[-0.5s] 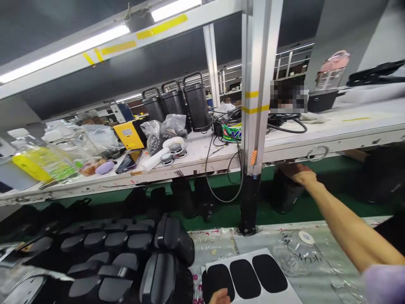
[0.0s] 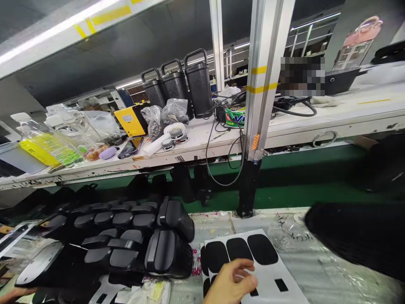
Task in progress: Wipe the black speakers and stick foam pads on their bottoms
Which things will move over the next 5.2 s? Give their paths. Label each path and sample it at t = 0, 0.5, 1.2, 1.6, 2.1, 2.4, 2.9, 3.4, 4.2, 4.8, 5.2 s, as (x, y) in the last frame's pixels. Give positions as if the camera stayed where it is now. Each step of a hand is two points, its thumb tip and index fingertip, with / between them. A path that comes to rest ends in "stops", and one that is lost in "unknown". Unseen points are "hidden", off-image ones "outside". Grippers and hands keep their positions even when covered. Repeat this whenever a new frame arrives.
black speaker with handle: (263, 204) (224, 247) (204, 236) (205, 239) (209, 242) (209, 241) (204, 237) (232, 250) (231, 263) stops
white wiping cloth: hidden (281, 248) (271, 298) stops
black foam pad with square cutout: hidden (225, 301) (225, 301) (225, 301) (225, 301) (225, 301) (223, 303) (278, 257) (245, 260) (241, 264) (240, 263)
left hand: (257, 277)/(254, 265) (178, 242)/(172, 216) (211, 233)/(186, 220) (217, 239)/(190, 226) (225, 250)/(198, 233) (223, 249)/(196, 234) (219, 245)/(191, 230) (237, 275)/(209, 241) outside/(211, 238) stops

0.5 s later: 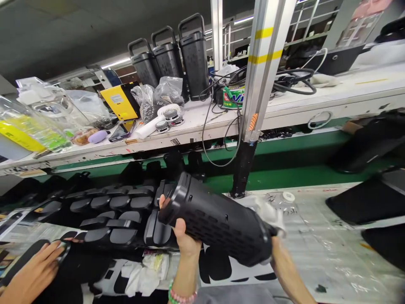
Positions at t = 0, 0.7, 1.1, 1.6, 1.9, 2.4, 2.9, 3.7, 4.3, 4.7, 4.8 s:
black speaker with handle: (218, 221) (200, 213) (201, 215) (204, 218) (204, 217) (200, 214) (226, 223) (225, 234) stops
white wiping cloth: (271, 218) (259, 258) stops
black foam pad with square cutout: (218, 263) (218, 263) (218, 263) (218, 263) (218, 263) (216, 267) (267, 226) (238, 230) (234, 234) stops
left hand: (176, 217)/(169, 196) (206, 210)/(182, 200) (212, 215)/(186, 205) (219, 224)/(194, 211) (217, 223)/(192, 212) (213, 220)/(187, 208) (229, 243)/(205, 217) (240, 269)/(207, 214) stops
right hand: (272, 234)/(261, 241) (223, 247)/(220, 247) (221, 248)/(219, 248) (218, 251)/(217, 249) (219, 250)/(215, 246) (225, 269)/(225, 276) (276, 220)/(275, 204) (243, 220)/(253, 219) (237, 223)/(248, 223) stops

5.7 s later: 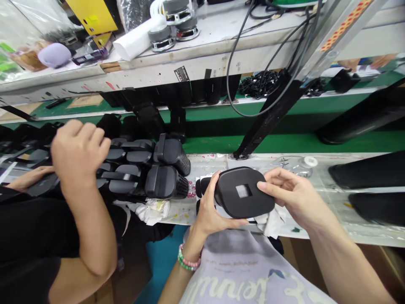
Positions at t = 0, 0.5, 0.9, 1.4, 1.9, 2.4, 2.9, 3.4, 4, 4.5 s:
left hand: (249, 225)/(217, 173) (248, 225)/(217, 173) (249, 225)/(216, 173) (248, 225)/(216, 173) (245, 219)/(217, 171) (244, 217)/(216, 171) (246, 219)/(216, 171) (245, 219)/(217, 172) (248, 224)/(216, 172) (248, 224)/(217, 174)

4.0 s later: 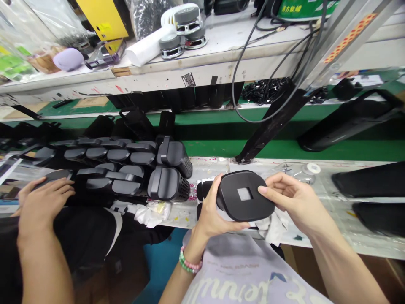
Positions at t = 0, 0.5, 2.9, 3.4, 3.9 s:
black speaker with handle: (235, 197) (236, 197) hidden hidden (242, 191)
black foam pad with square cutout: (246, 196) (246, 196) hidden hidden (241, 187)

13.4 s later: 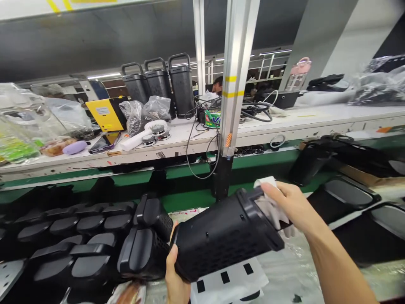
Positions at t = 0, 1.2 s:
black speaker with handle: (225, 236) (192, 234)
white wiping cloth: (275, 207) (227, 213)
left hand: (169, 245)/(183, 235) (179, 247)/(198, 242)
right hand: (260, 184)/(267, 200) (230, 190)/(220, 195)

